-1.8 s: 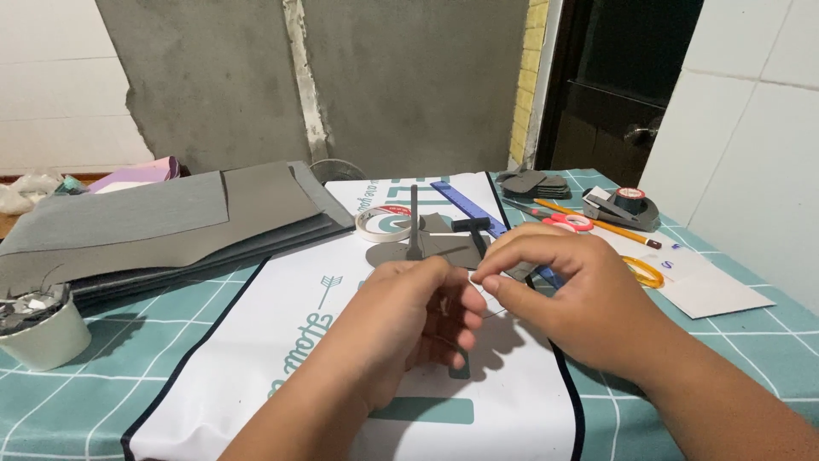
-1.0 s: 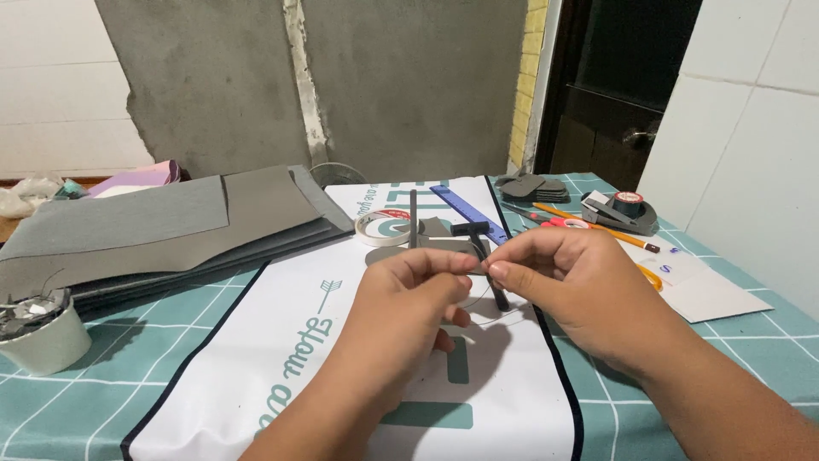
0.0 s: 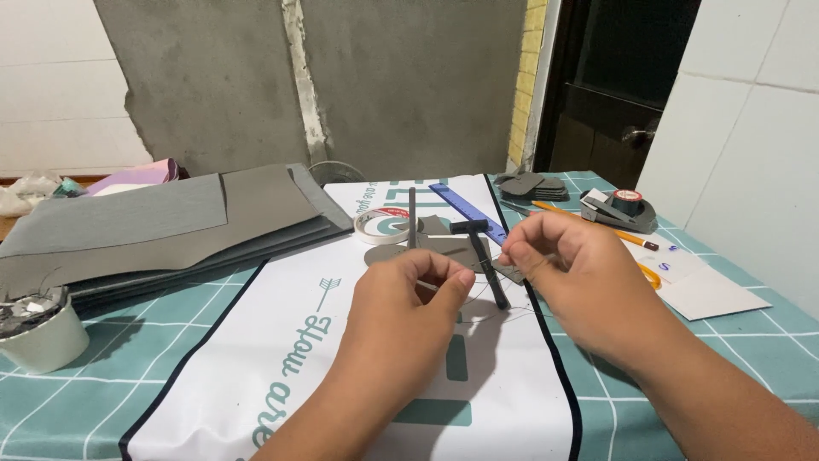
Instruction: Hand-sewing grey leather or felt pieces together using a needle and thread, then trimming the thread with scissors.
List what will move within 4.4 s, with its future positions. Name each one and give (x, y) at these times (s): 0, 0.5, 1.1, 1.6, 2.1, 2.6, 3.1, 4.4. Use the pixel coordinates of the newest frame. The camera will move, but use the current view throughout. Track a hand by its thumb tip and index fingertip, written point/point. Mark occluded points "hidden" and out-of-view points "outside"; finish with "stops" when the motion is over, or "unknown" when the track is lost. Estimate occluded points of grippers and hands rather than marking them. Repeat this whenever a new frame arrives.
thin dark thread with needle: (491, 297) (494, 298) (502, 305) (496, 313) (493, 304) (480, 286) (487, 294) (489, 303)
left hand: (465, 274)/(470, 295) (466, 279)/(467, 303) (468, 266)/(477, 273) (450, 278)/(436, 304) (442, 255)/(450, 283) (408, 242)/(406, 266) (411, 251)/(403, 278) (404, 255)/(388, 278)
right hand: (510, 243)/(504, 256) (528, 235)/(518, 256) (532, 229)/(527, 249) (505, 244)/(470, 261) (521, 224)/(555, 268) (573, 181)/(577, 221) (557, 191)/(578, 243) (563, 193)/(585, 235)

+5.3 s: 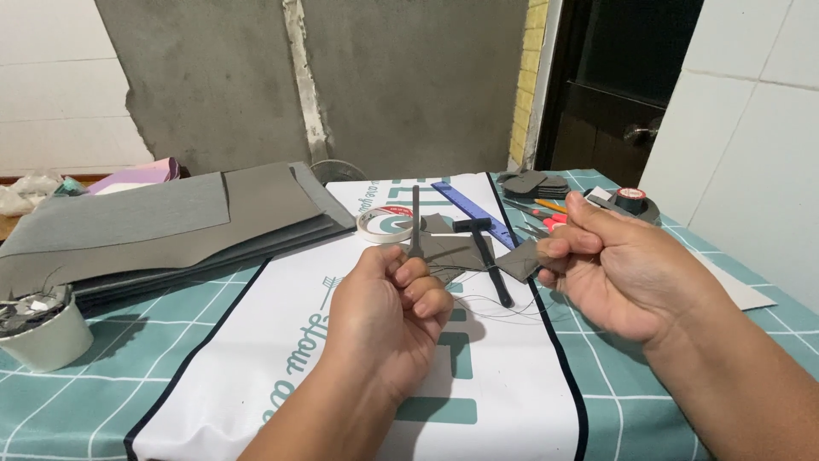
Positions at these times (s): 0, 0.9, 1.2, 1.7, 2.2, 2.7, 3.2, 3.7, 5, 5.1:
thin dark thread with needle: (493, 305) (492, 304) (492, 297) (527, 307) (497, 307) (508, 299) (511, 310) (518, 319) stops
orange-handled scissors: (627, 268) (627, 268) (627, 268) (627, 268) (627, 268) (627, 268) (627, 268) (627, 268) (599, 197) (577, 204)
left hand: (400, 255)/(389, 276) (399, 256)/(388, 272) (418, 250)/(408, 271) (486, 280)/(473, 322) (455, 250)/(460, 291) (484, 255)/(473, 197) (493, 269)/(504, 287) (489, 274)/(496, 294) (470, 264)/(481, 278) (466, 260)/(479, 275)
right hand: (568, 192)/(580, 219) (573, 189)/(593, 227) (561, 196)/(579, 203) (528, 239)/(495, 259) (554, 205)/(537, 215) (498, 261)/(475, 259) (501, 255)/(491, 261) (598, 257)/(601, 245) (629, 217)/(584, 221) (599, 220)/(583, 236)

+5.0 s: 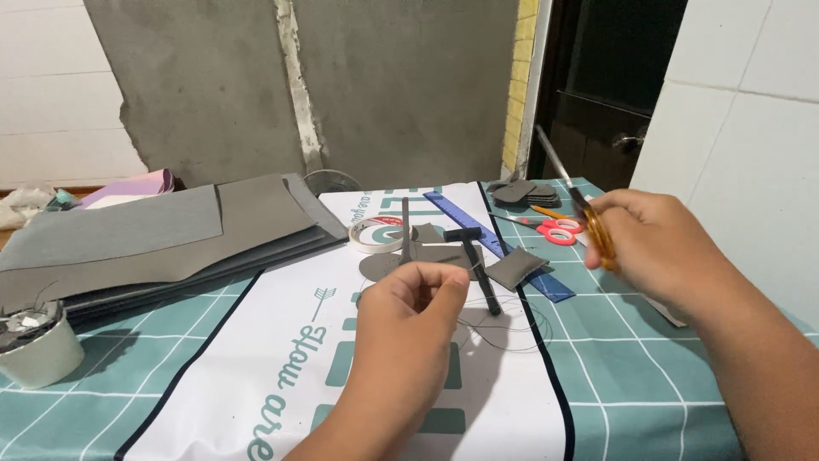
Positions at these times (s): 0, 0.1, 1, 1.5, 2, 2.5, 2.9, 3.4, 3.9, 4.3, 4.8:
thin dark thread with needle: (504, 325) (504, 325) (490, 333) (490, 335) (474, 331) (475, 330) (466, 327) (457, 315) (472, 320) stops
orange-handled scissors: (582, 207) (560, 215) (533, 313) (527, 313) (521, 314) (522, 317) (518, 324) (523, 316) (528, 322) (539, 312) (537, 312)
left hand: (459, 274)/(470, 287) (454, 269)/(468, 284) (433, 266)/(451, 270) (410, 258)/(425, 255) (406, 263)/(420, 250) (405, 263)/(415, 246) (378, 257)/(385, 266) (316, 279)/(321, 274) (411, 256)/(425, 263) (416, 268)/(431, 270) (400, 259)/(415, 258)
right hand: (614, 225)/(571, 230) (585, 229)/(569, 245) (522, 341)/(526, 347) (514, 348)/(520, 345) (520, 343)/(519, 345) (524, 349)/(517, 346) (513, 355)/(513, 357) (514, 346)/(519, 349) (516, 353)/(516, 353) (538, 339)/(535, 355) (532, 344)/(540, 353)

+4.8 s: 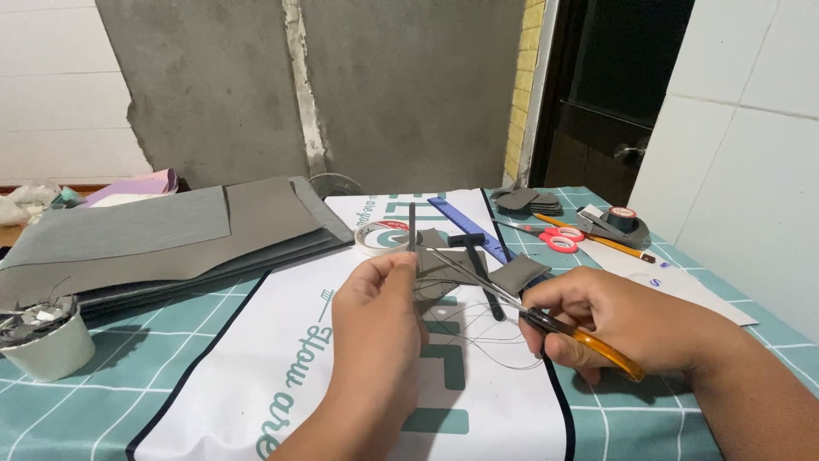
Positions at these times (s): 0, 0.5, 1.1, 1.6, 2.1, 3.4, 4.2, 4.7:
thin dark thread with needle: (476, 328) (485, 336) stops
left hand: (405, 263)/(419, 263) (442, 271)/(457, 281) (451, 276)/(468, 287) (449, 276)/(464, 286) (453, 272)/(467, 291) (452, 273)/(465, 288) (447, 271)/(460, 286) (443, 272)/(456, 283)

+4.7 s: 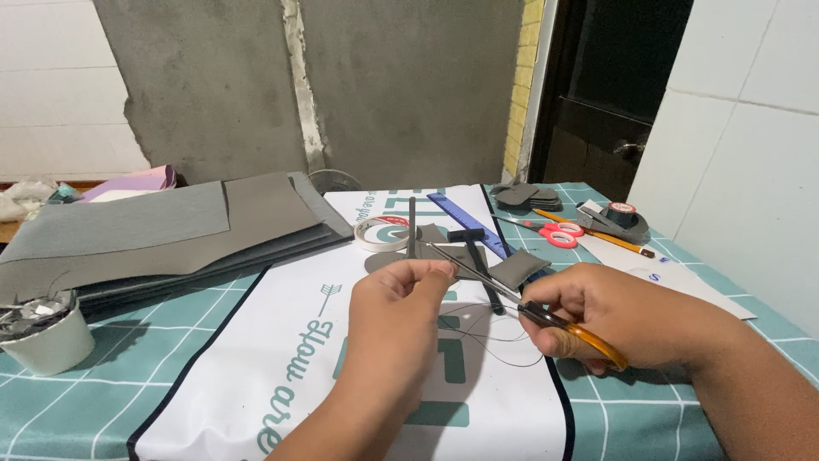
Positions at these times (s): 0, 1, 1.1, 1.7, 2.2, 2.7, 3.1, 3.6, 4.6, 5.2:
thin dark thread with needle: (489, 330) (492, 329) (493, 329) (496, 330) (505, 333) (507, 335) (507, 336) (502, 334) (508, 341) (506, 344)
orange-handled scissors: (535, 311) (569, 267) (574, 258) (524, 235) stops
left hand: (444, 266)/(456, 278) (447, 264)/(461, 273) (448, 263)/(463, 270) (461, 273)/(480, 286) (482, 292)/(492, 309) (485, 295)/(495, 315) (490, 295)/(494, 319) (455, 260)/(464, 262) (491, 296)/(505, 306) (488, 301)/(490, 321)
right hand: (518, 340)/(551, 347) (532, 280)/(550, 298) (534, 269)/(567, 279) (566, 241)/(559, 244) (504, 300)/(497, 293) (504, 295)/(502, 296) (518, 296)/(511, 299) (529, 273)/(526, 280) (511, 294)/(504, 289) (518, 301)/(508, 300)

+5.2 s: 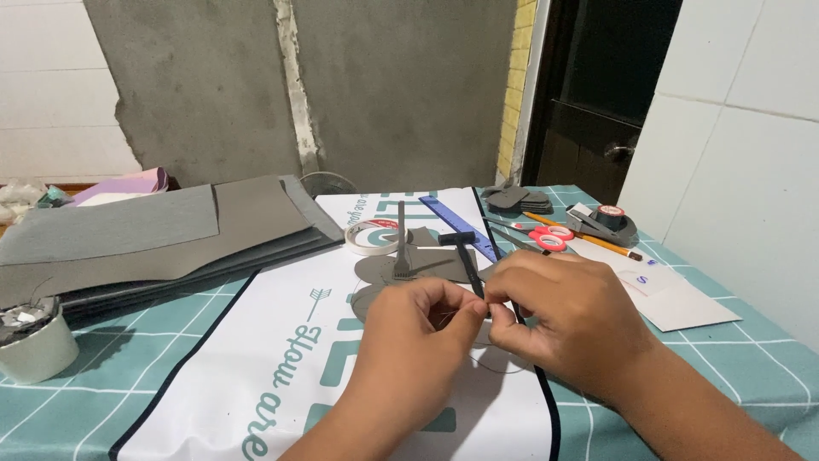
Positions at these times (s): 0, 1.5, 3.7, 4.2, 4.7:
thin dark thread with needle: (494, 348) (484, 331) (456, 324) stops
left hand: (477, 305)/(478, 326) (463, 269)/(451, 253) unknown
right hand: (506, 305)/(497, 304) (507, 310)/(497, 285) (503, 316)/(480, 294) (499, 319)/(473, 296) (507, 314)/(485, 268)

